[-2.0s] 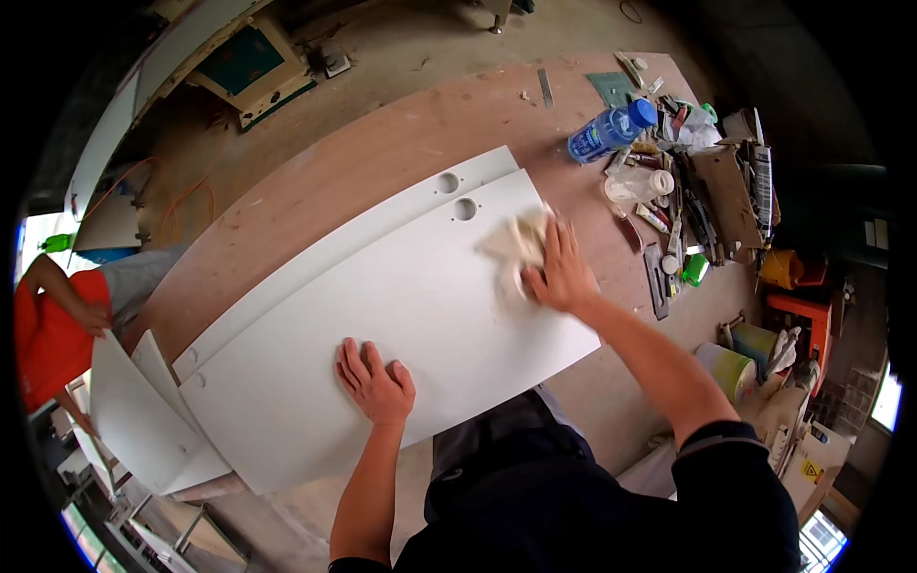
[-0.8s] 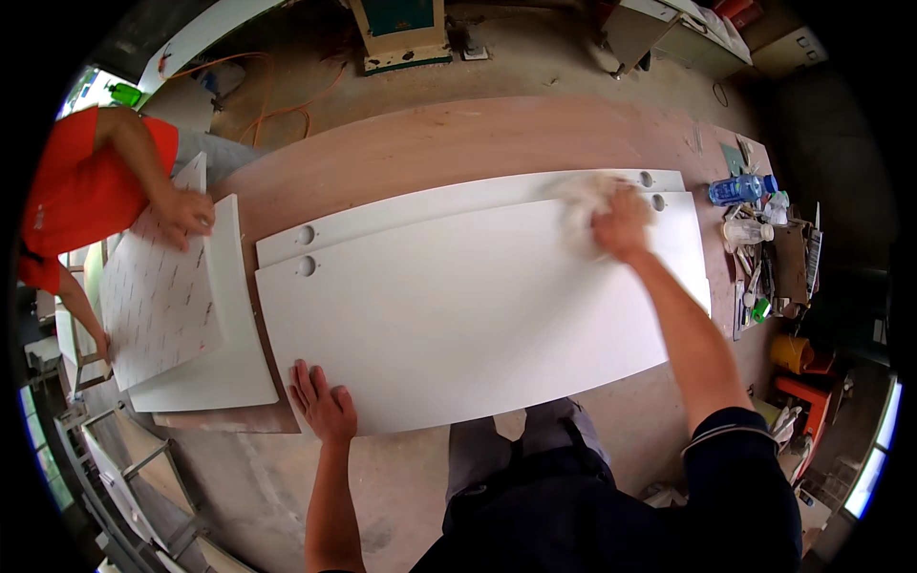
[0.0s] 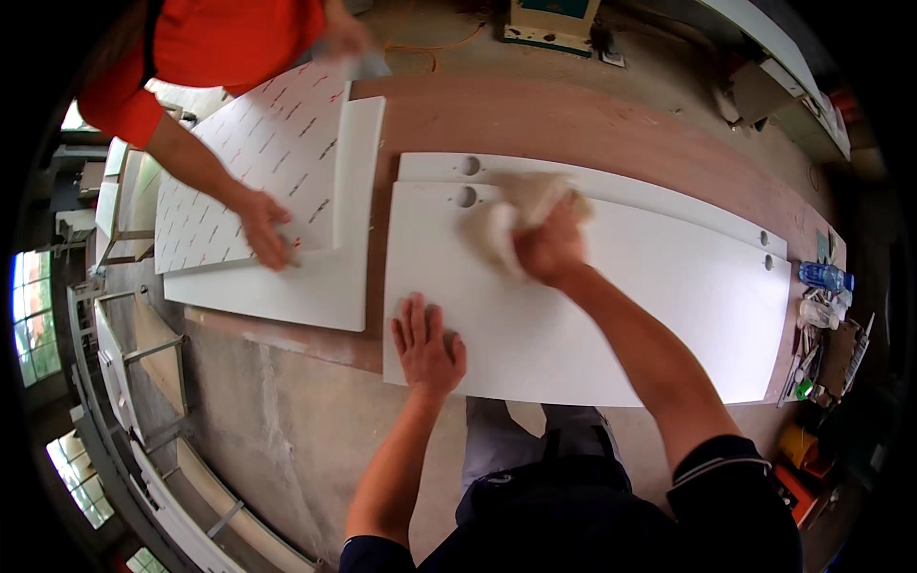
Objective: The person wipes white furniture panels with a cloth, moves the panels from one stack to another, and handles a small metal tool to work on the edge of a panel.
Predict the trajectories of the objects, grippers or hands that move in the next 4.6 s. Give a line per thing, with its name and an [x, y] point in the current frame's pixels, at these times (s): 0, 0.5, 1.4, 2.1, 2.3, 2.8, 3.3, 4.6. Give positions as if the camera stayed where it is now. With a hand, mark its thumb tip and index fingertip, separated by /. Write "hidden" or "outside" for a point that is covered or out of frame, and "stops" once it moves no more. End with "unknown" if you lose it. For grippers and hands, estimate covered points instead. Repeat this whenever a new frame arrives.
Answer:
beige wiping cloth: [521, 218] [402, 203] [415, 257] [412, 300] [425, 357] [447, 354] [421, 347] [563, 383]
left hand: [456, 339]/[434, 309] [452, 346]/[433, 317] [452, 335]/[432, 313] [407, 422]/[405, 415] [419, 417]/[416, 409] [428, 416]/[424, 408] [404, 408]/[400, 400] [432, 346]/[435, 337]
right hand: [517, 236]/[545, 194] [405, 213]/[409, 164] [425, 273]/[412, 225] [415, 314]/[406, 272] [431, 400]/[410, 362] [459, 405]/[436, 367] [424, 352]/[427, 304] [573, 411]/[583, 370]

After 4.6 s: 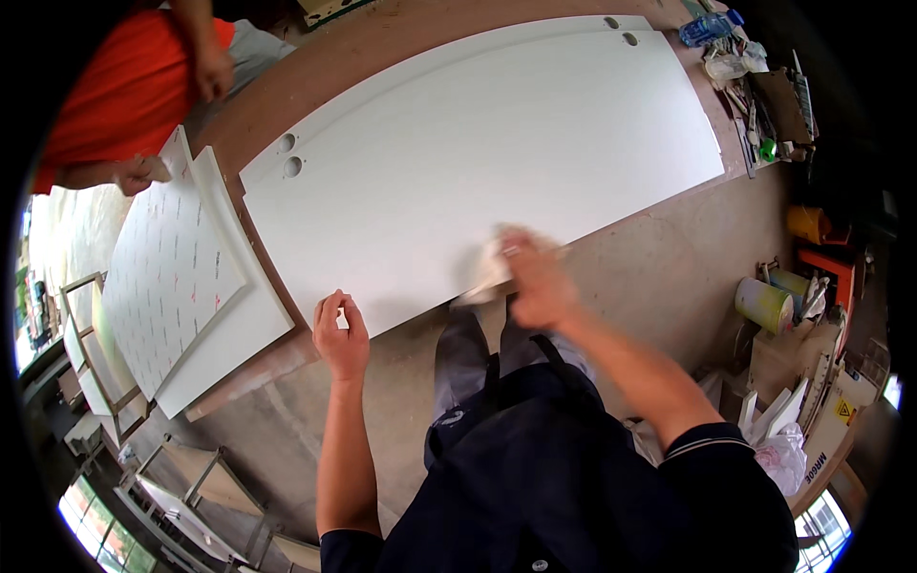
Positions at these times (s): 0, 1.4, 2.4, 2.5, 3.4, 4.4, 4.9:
beige wiping cloth: [496, 266] [694, 168] [692, 146] [698, 159] [661, 85] [674, 189] [685, 185]
left hand: [346, 303]/[344, 293] [484, 149]/[470, 118] [489, 157]/[477, 126] [488, 158]/[476, 128] [497, 159]/[481, 134] [474, 156]/[466, 122] [478, 155]/[468, 122]
right hand: [525, 287]/[507, 244] [682, 172]/[714, 155] [688, 145]/[696, 108] [696, 163]/[701, 124] [661, 84]/[674, 63] [680, 182]/[710, 180] [689, 177]/[718, 179]

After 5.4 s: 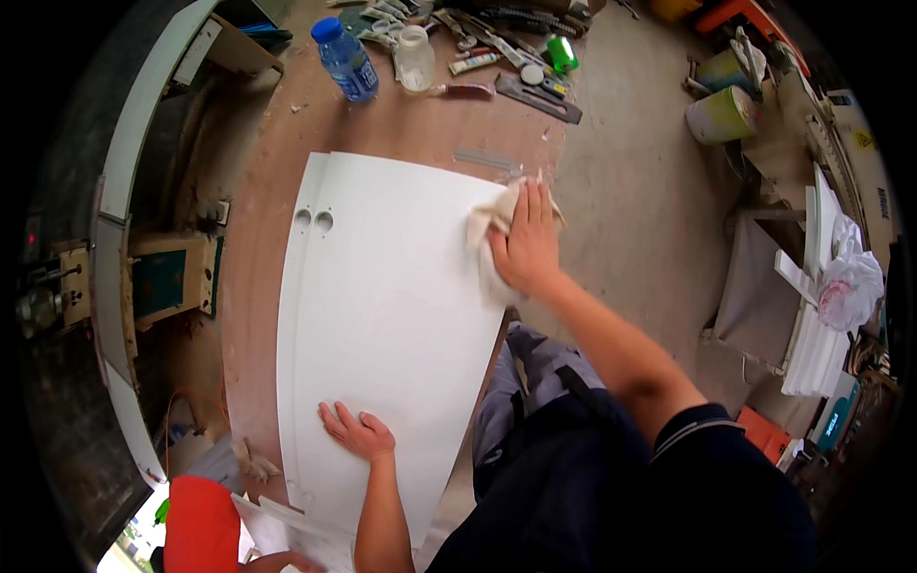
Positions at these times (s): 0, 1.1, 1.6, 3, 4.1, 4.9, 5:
beige wiping cloth: [499, 232] [499, 256] [486, 283] [522, 308] [523, 226] [480, 29] [417, 9]
left hand: [361, 415]/[336, 402] [361, 418]/[335, 405] [363, 418]/[337, 405] [493, 297]/[496, 298] [402, 311]/[390, 284] [407, 309]/[397, 284] [407, 311]/[397, 287]
right hand: [493, 232]/[523, 187] [495, 251]/[524, 209] [487, 293]/[495, 236] [524, 293]/[522, 286] [533, 200]/[532, 209] [486, 34]/[471, 2] [423, 24]/[411, 1]

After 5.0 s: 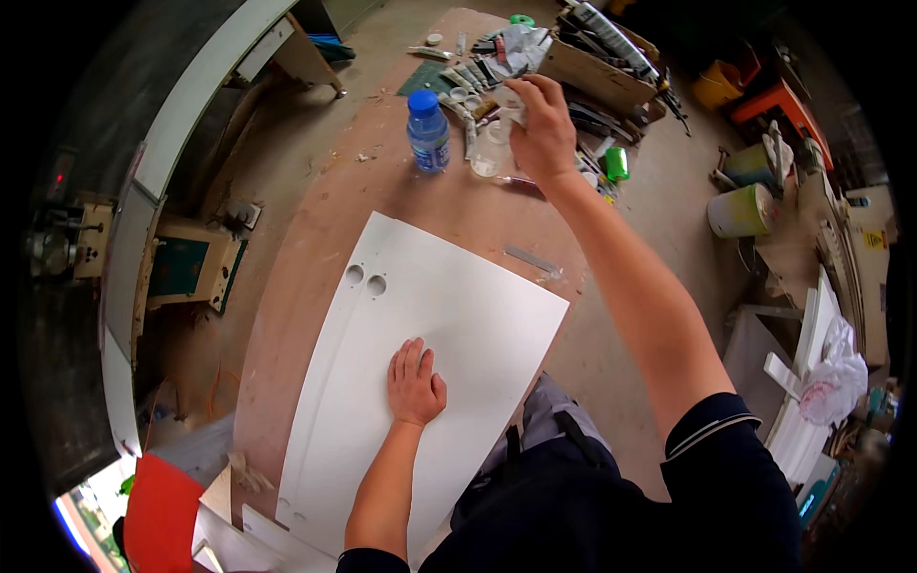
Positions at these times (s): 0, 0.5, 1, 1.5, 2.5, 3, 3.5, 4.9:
beige wiping cloth: [510, 106] [541, 112] [564, 137] [481, 128] [525, 380] [556, 309] [601, 277] [399, 266]
small clear open bottle: [491, 148] [506, 143] [509, 133] [489, 153] stops
left hand: [433, 376]/[429, 353] [432, 381]/[428, 357] [429, 384]/[425, 361] [431, 380]/[428, 357] [428, 373]/[423, 349] [428, 372]/[424, 348] [430, 373]/[425, 350] [397, 476]/[376, 467]
right hand: [512, 123]/[507, 97] [530, 120]/[533, 113] [548, 125]/[541, 129] [482, 136]/[483, 115] [531, 366]/[538, 348] [562, 303]/[556, 305] [598, 279]/[598, 275] [385, 255]/[382, 247]

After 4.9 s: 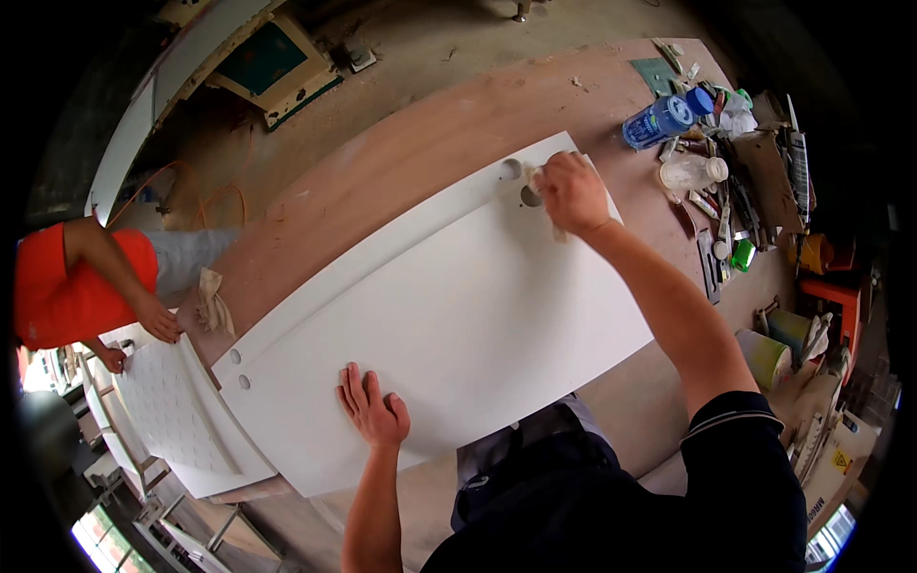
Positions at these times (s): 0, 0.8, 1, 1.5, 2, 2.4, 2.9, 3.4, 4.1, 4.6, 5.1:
beige wiping cloth: [545, 193] [569, 179] [549, 181] [541, 189] [538, 194] [614, 242] [433, 366] [588, 360] [404, 308] [279, 347] [295, 347]
right hand: [541, 175]/[540, 165] [553, 175]/[543, 164] [551, 177]/[537, 165] [547, 181]/[536, 166] [541, 185]/[527, 168] [615, 234]/[608, 208] [454, 368]/[431, 338] [585, 348]/[581, 328] [402, 292]/[385, 271] [267, 338]/[267, 331] [273, 333]/[278, 323]

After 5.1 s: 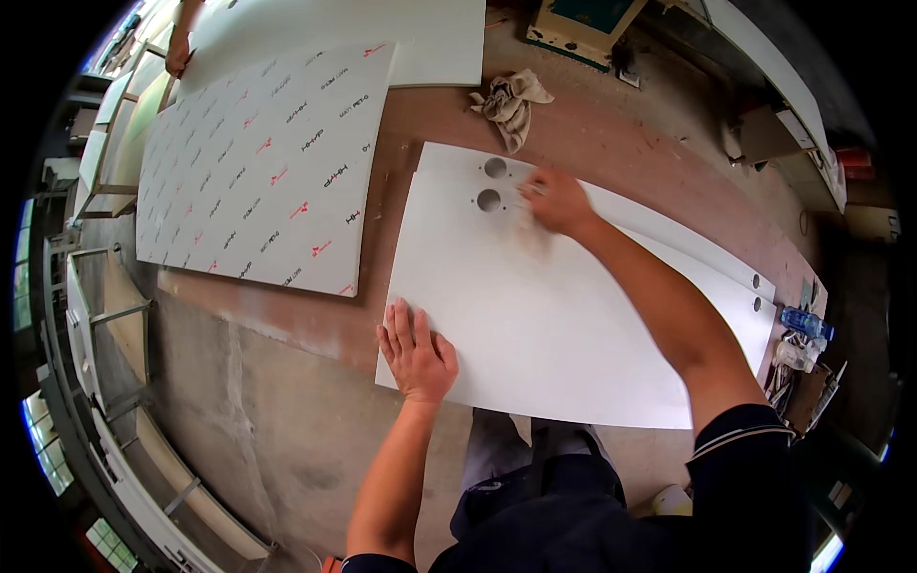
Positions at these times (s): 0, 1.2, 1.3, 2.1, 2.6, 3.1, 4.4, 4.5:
beige wiping cloth: [530, 226] [421, 197] [433, 196] [723, 319] [647, 398] [634, 458] [593, 348] [616, 331]
long white panel with hinge holes and printed film on the back: [587, 312] [587, 312] [587, 312] [587, 312] [587, 312] [587, 312] [597, 282] [597, 279]
left hand: [436, 340]/[419, 312] [440, 336]/[424, 313] [440, 335]/[425, 311] [409, 328]/[399, 303] [499, 402]/[505, 361] [513, 369]/[534, 345] [557, 260]/[543, 221] [559, 262]/[544, 224]
right hand: [530, 193]/[534, 191] [419, 175]/[425, 163] [434, 174]/[440, 161] [725, 285]/[745, 272] [650, 413]/[648, 395] [657, 448]/[662, 435] [596, 368]/[617, 331] [620, 358]/[643, 325]

